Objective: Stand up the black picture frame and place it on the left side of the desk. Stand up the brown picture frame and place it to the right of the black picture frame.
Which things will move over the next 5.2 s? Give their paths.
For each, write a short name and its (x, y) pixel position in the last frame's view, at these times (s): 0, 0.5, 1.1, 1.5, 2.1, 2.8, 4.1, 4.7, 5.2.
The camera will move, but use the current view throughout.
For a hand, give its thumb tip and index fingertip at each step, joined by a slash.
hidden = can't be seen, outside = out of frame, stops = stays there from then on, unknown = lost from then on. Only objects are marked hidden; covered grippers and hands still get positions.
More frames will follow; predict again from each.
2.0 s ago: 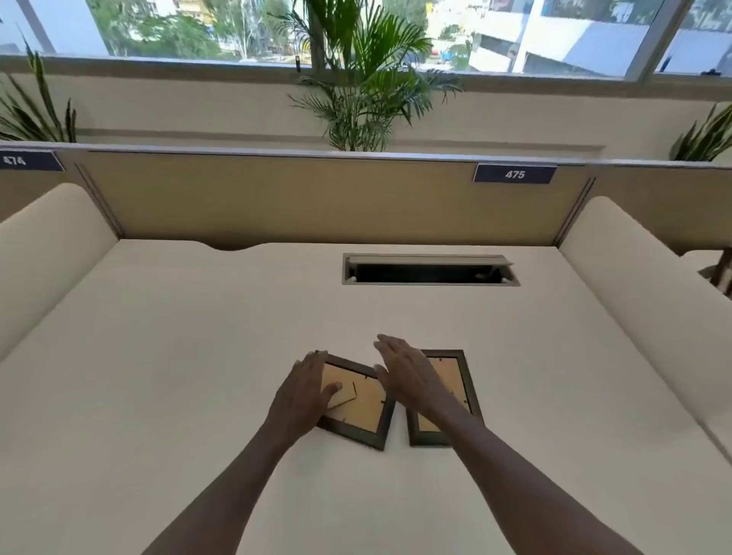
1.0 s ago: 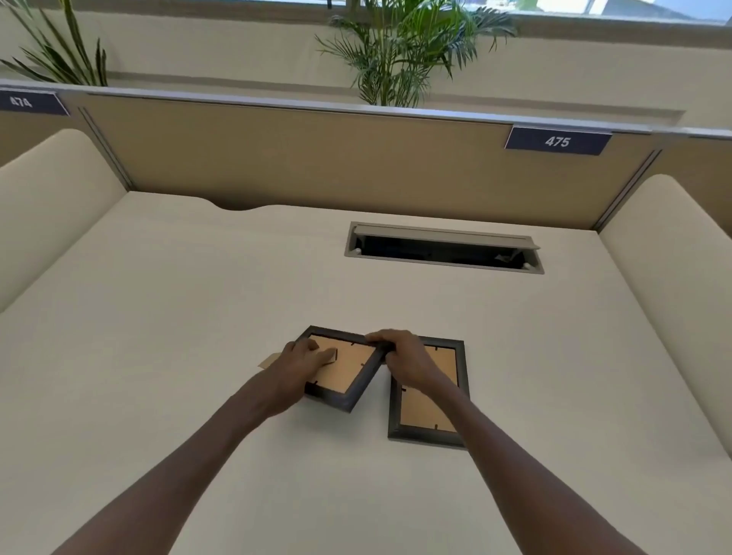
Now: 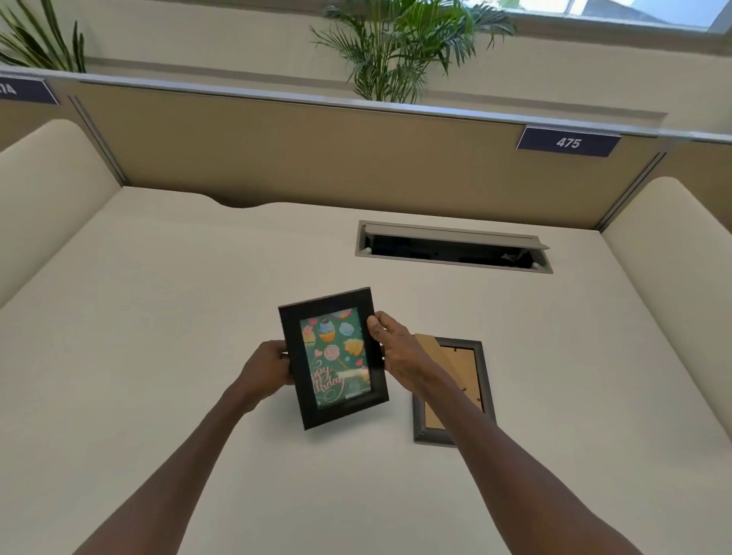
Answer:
black picture frame: (335, 358) (323, 329) (320, 331) (318, 321) stops
brown picture frame: (453, 390) (453, 390) (453, 390) (453, 390) (453, 390) (453, 390) (432, 396) (430, 365) (420, 340)
left hand: (294, 364)/(311, 359) (276, 308)/(306, 315) (277, 313)/(303, 323) (277, 309)/(302, 312) (275, 331)/(293, 332) (352, 383)/(353, 383) (396, 397)/(387, 385) (386, 359)/(382, 361) (382, 327)/(387, 339)
right hand: (367, 318)/(359, 332) (362, 297)/(345, 307) (358, 301)/(341, 311) (356, 291)/(341, 307) (358, 297)/(343, 311) (459, 351)/(467, 345) (408, 377)/(427, 370) (437, 345)/(419, 345) (473, 317)/(419, 323)

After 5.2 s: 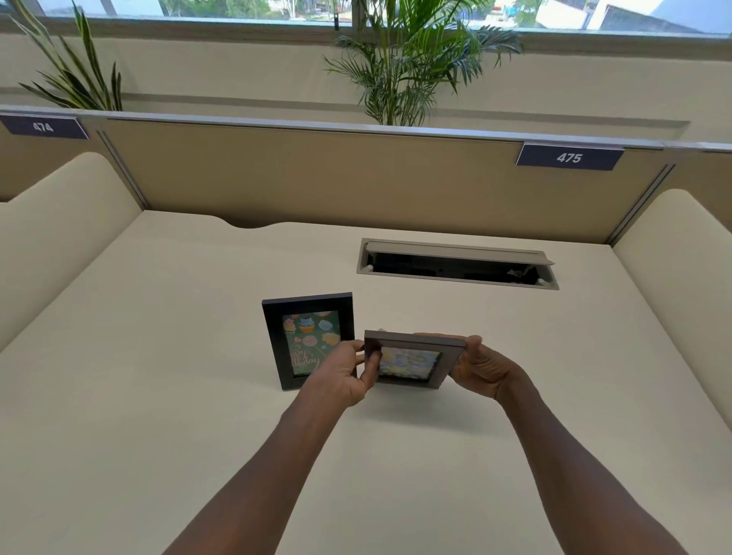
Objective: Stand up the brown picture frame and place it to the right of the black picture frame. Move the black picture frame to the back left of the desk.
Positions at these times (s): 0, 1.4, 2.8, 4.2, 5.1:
brown picture frame: (411, 358) (401, 334) (403, 335) stops
left hand: (373, 344)/(380, 357) (378, 388)/(360, 370) (378, 402)/(360, 371) (264, 360)/(253, 348) (267, 353)/(272, 344)
right hand: (459, 335)/(411, 341) (438, 302)/(411, 310) (438, 308)/(415, 320) (389, 340)/(386, 332) (332, 351)/(345, 325)

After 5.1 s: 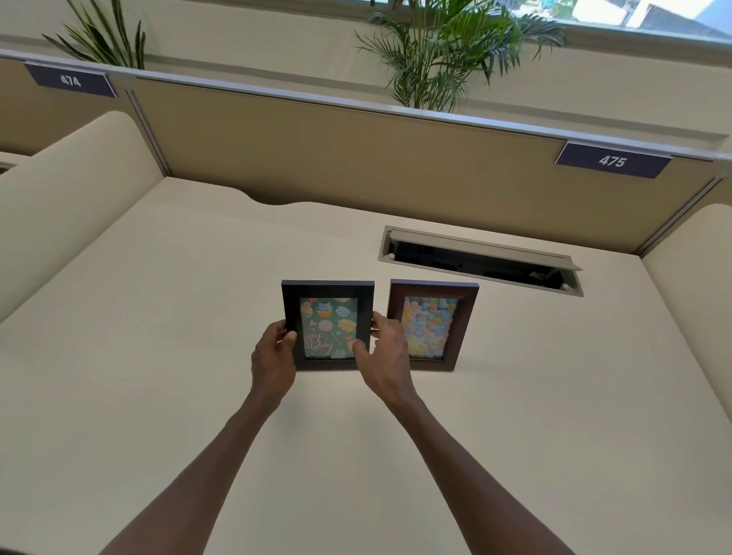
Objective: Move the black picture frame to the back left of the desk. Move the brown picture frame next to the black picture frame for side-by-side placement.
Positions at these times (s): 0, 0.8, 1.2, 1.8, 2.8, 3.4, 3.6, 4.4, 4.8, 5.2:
black picture frame: (328, 326) (271, 283) (233, 236) (204, 221) (195, 222) stops
brown picture frame: (430, 326) (430, 326) (430, 326) (430, 326) (430, 326) (430, 326) (430, 326) (430, 326) (425, 327) (383, 302)
left hand: (288, 332)/(292, 324) (230, 287)/(238, 279) (195, 243)/(201, 238) (173, 232)/(177, 227) (162, 235)/(153, 232) (229, 276)/(229, 270) (273, 308)/(279, 298) (391, 338)/(389, 322) (386, 329)/(390, 321) (343, 303)/(342, 295)
right hand: (355, 338)/(369, 312) (285, 273)/(285, 275) (244, 210)/(241, 233) (236, 186)/(216, 207) (241, 196)/(234, 219) (295, 243)/(283, 252) (319, 272)/(310, 280) (461, 335)/(478, 327) (446, 312)/(436, 312) (409, 282)/(398, 287)

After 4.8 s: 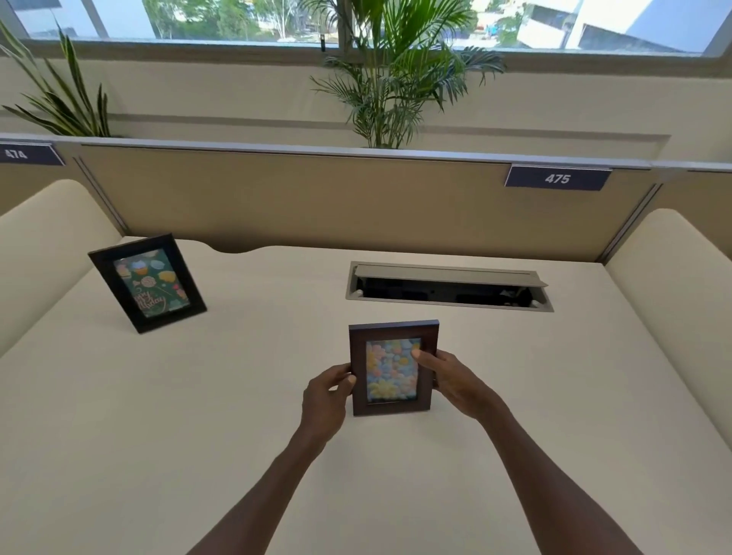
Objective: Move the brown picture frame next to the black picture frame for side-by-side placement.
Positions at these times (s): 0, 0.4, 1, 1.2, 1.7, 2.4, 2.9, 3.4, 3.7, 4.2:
brown picture frame: (392, 368) (347, 347) (253, 289) (241, 278) (230, 267) (223, 264) stops
left hand: (351, 377)/(356, 367) (305, 354)/(305, 345) (219, 317)/(215, 305) (214, 310)/(207, 297) (237, 309)/(203, 291) (245, 315)/(202, 298) (247, 319)/(207, 304) stops
right hand: (409, 352)/(403, 350) (370, 325)/(362, 329) (274, 264)/(268, 271) (259, 252)/(255, 260) (247, 243)/(242, 251) (240, 240)/(237, 250) (239, 238)/(237, 249) (238, 237)/(237, 251) (238, 240)/(235, 252) (238, 236)/(231, 251)

